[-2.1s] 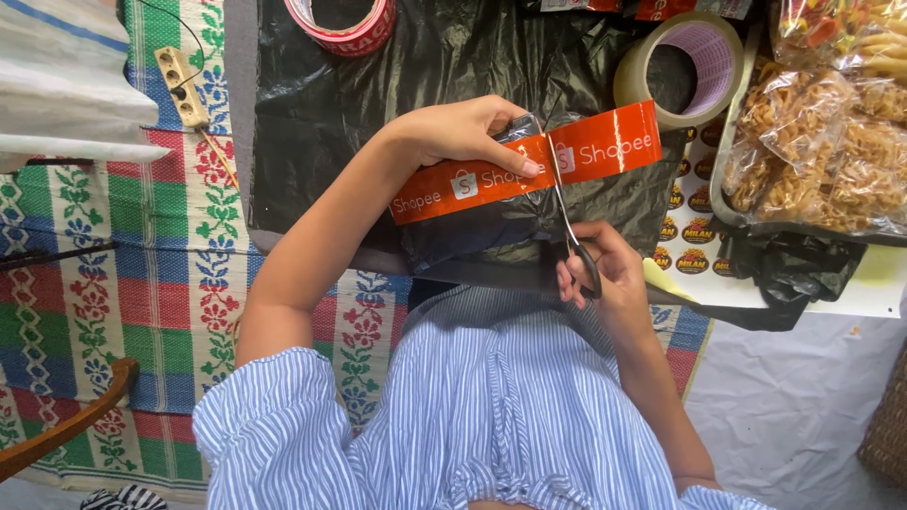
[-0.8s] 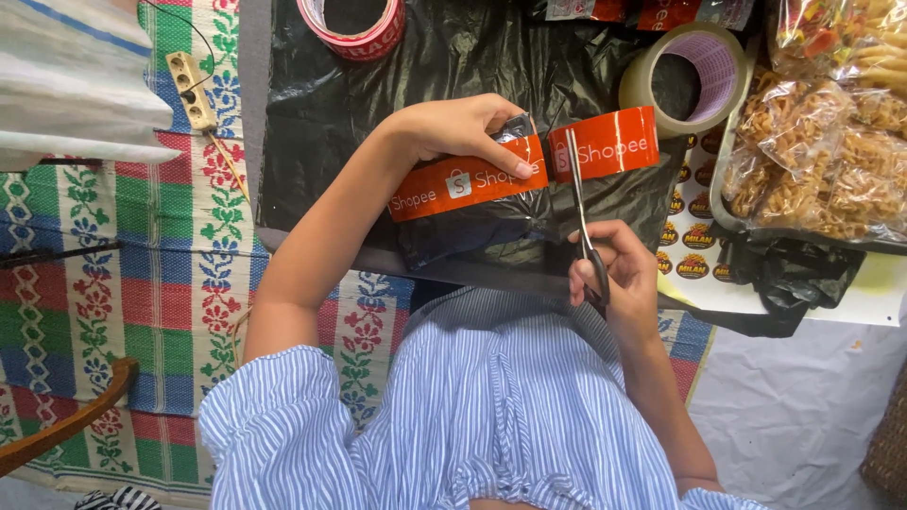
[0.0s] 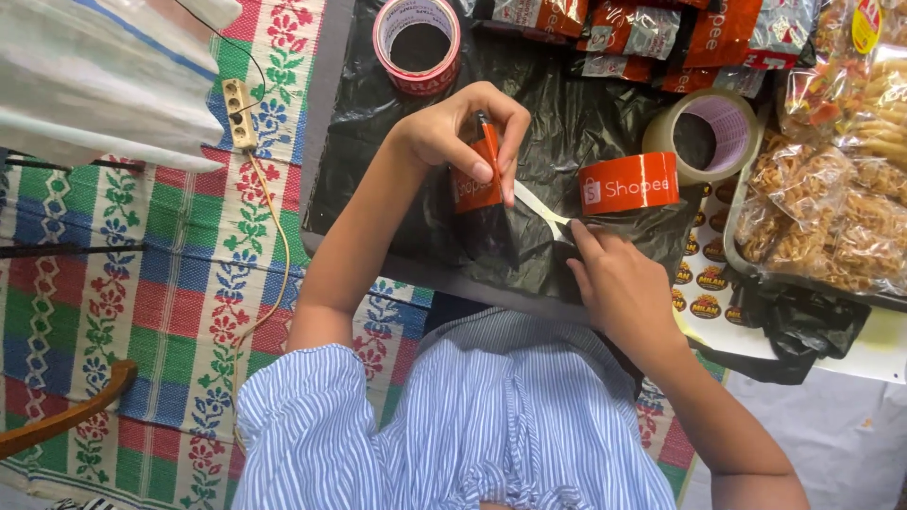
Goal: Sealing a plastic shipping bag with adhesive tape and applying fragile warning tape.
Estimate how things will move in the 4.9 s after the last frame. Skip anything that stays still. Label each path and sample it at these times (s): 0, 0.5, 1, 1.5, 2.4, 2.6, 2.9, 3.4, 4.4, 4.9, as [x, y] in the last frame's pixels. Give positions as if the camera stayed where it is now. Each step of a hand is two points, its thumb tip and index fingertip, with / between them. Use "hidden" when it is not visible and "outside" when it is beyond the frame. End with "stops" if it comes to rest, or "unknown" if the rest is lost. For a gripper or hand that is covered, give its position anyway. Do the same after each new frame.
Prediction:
black plastic shipping bag with orange tape: [482, 187] [508, 191] [499, 191] [524, 181] [695, 97] [689, 98] [678, 110] [692, 99] stops
left hand: [494, 181]/[502, 169] [573, 138]/[564, 142] [553, 113]/[554, 147] [553, 104]/[546, 123] [650, 46]/[650, 60] [636, 28]/[640, 57] [629, 8]/[668, 53] [615, 52]/[635, 55] [590, 50]/[598, 62] [600, 65]/[599, 69]
right hand: [573, 263]/[577, 220] [581, 153]/[582, 156] [565, 148]/[571, 166] [608, 148]/[594, 146] [792, 79]/[774, 84] [790, 81]/[758, 108] [769, 105]/[736, 111] [790, 107]/[749, 118] [790, 104]/[753, 112] [793, 103]/[755, 113]

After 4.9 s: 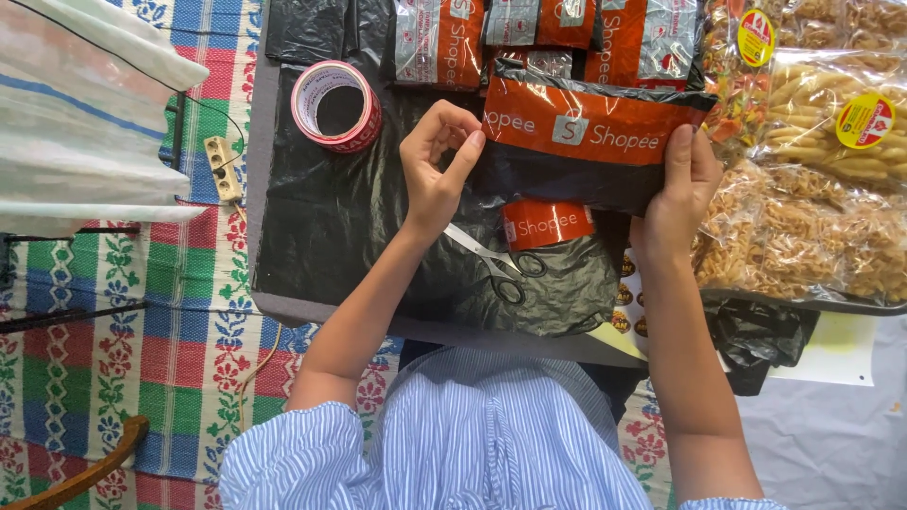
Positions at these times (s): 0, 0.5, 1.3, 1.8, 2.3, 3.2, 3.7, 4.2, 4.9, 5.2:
black plastic shipping bag with orange tape: [588, 139] [581, 147] [577, 150] [577, 150] [565, 157] [436, 136] [471, 213] [458, 207] stops
orange Shopee tape roll: [548, 224] [548, 224] [548, 224] [548, 224] [548, 224] [529, 232] [635, 181] [629, 183] [578, 139] [566, 141]
left hand: [480, 129]/[482, 131] [476, 136]/[475, 142] [470, 148]/[470, 145] [469, 147]/[469, 146] [488, 137]/[507, 109] [380, 87]/[392, 73] [462, 150]/[460, 154] [454, 118]/[437, 128] [522, 158]/[523, 128] [502, 142]/[510, 131]
right hand: [689, 132]/[658, 144] [683, 136]/[654, 153] [676, 138]/[645, 151] [677, 139]/[647, 152] [661, 146]/[641, 174] [531, 266]/[516, 208] [681, 217]/[687, 157] [680, 202]/[665, 149] [557, 185]/[598, 168] [546, 192]/[577, 170]

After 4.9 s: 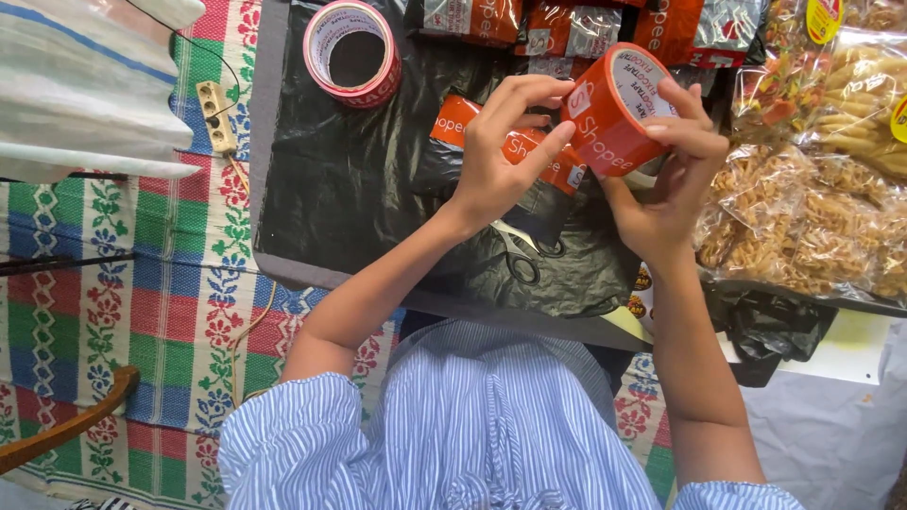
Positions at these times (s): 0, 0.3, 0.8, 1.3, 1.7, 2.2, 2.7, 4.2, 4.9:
orange Shopee tape roll: [621, 109] [607, 110] [618, 111] [617, 115] [602, 118] [614, 111] [617, 114] [597, 127] [582, 139]
left hand: [567, 126]/[571, 91] [546, 106]/[556, 94] [557, 113]/[565, 92] [554, 113]/[552, 119] [539, 115]/[536, 119] [555, 111]/[547, 103] [556, 118]/[560, 106] [545, 106]/[550, 112] [536, 119]/[530, 126]
right hand: [601, 159]/[654, 143] [587, 165]/[625, 143] [612, 156]/[616, 159] [616, 159]/[614, 163] [589, 161]/[600, 156] [606, 156]/[601, 152] [610, 157]/[600, 153] [586, 170]/[580, 147] [578, 178]/[568, 153]

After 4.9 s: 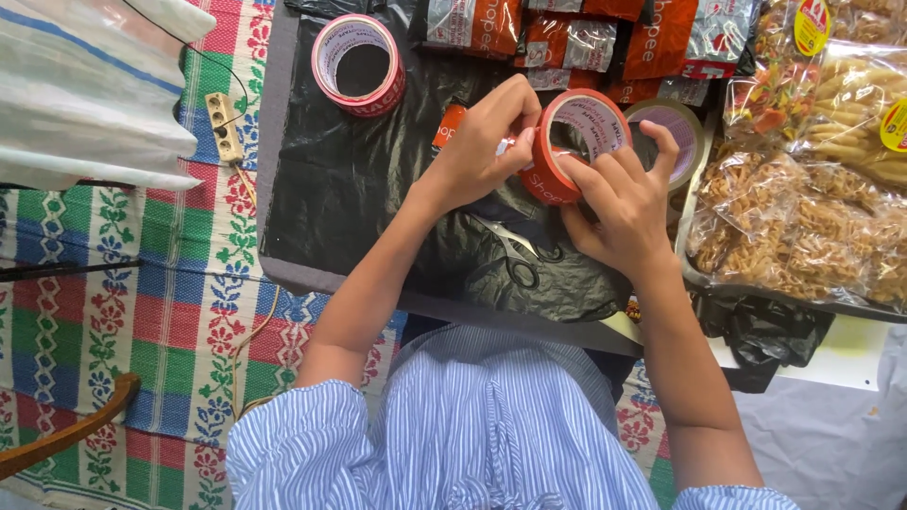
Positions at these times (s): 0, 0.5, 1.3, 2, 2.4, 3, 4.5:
orange Shopee tape roll: [577, 146] [585, 142] [588, 150] [586, 157] [574, 165] [577, 172] [668, 148]
left hand: [532, 127]/[526, 134] [543, 132]/[540, 133] [547, 123]/[549, 125] [546, 124]/[548, 128] [547, 130]/[545, 114] [551, 138]/[550, 139] [442, 68]/[411, 40]
right hand: [573, 183]/[563, 160] [578, 184]/[578, 154] [578, 190]/[582, 150] [553, 194]/[572, 151] [544, 212]/[571, 160] [545, 216]/[581, 164] [614, 190]/[665, 138]

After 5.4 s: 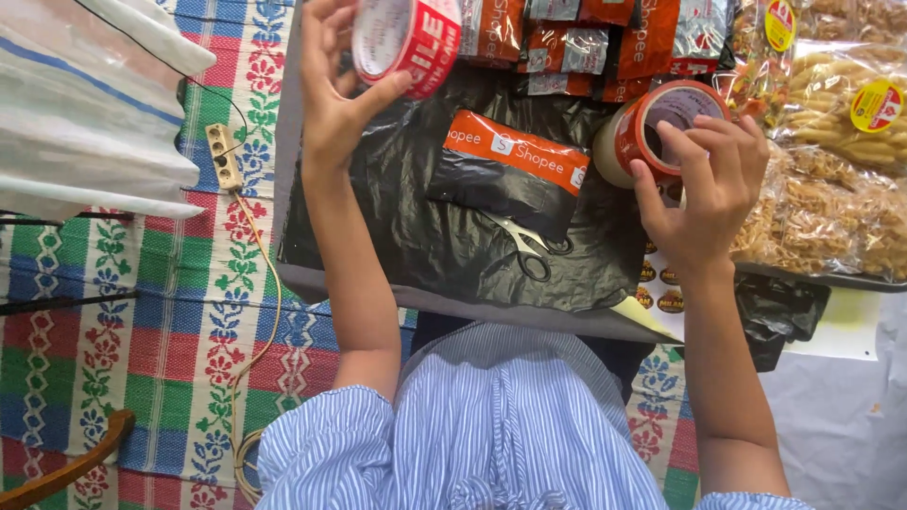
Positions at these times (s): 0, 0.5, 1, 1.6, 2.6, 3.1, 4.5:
red and white fragile tape roll: [407, 42] [551, 143] [583, 136] [561, 133] [553, 176] [547, 153] [532, 144]
left hand: [406, 76]/[357, 9] [518, 121]/[548, 96] [576, 170]/[584, 109] [529, 125]/[544, 89] [556, 154]/[564, 160] [485, 95]/[515, 126] [465, 87]/[488, 113]
right hand: [635, 153]/[659, 131] [571, 178]/[602, 115] [564, 173]/[618, 128] [562, 184]/[602, 147] [530, 208]/[553, 179] [549, 203]/[582, 170] [545, 206]/[578, 168]

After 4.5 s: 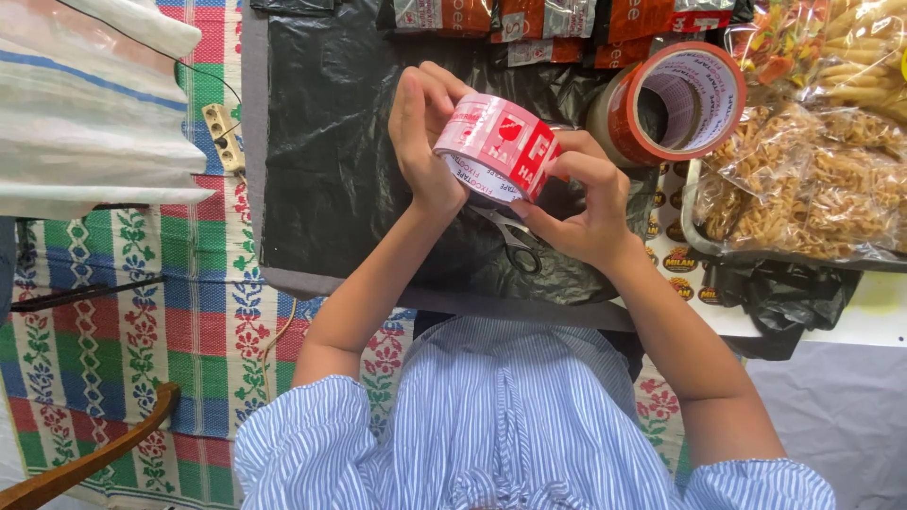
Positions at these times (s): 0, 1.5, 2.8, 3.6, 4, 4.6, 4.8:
red and white fragile tape roll: [495, 150] [520, 166] stops
left hand: [412, 88]/[448, 110] [531, 180]/[546, 120] [520, 177]/[545, 123] [529, 166]/[541, 117] [536, 161]/[534, 111] [535, 163]/[535, 111] [533, 170]/[536, 115]
right hand: [522, 211]/[556, 168] [523, 209]/[535, 177] [523, 195]/[541, 183] [526, 188]/[539, 172] [533, 182]/[541, 166] [530, 181]/[540, 174] [531, 189]/[554, 169]

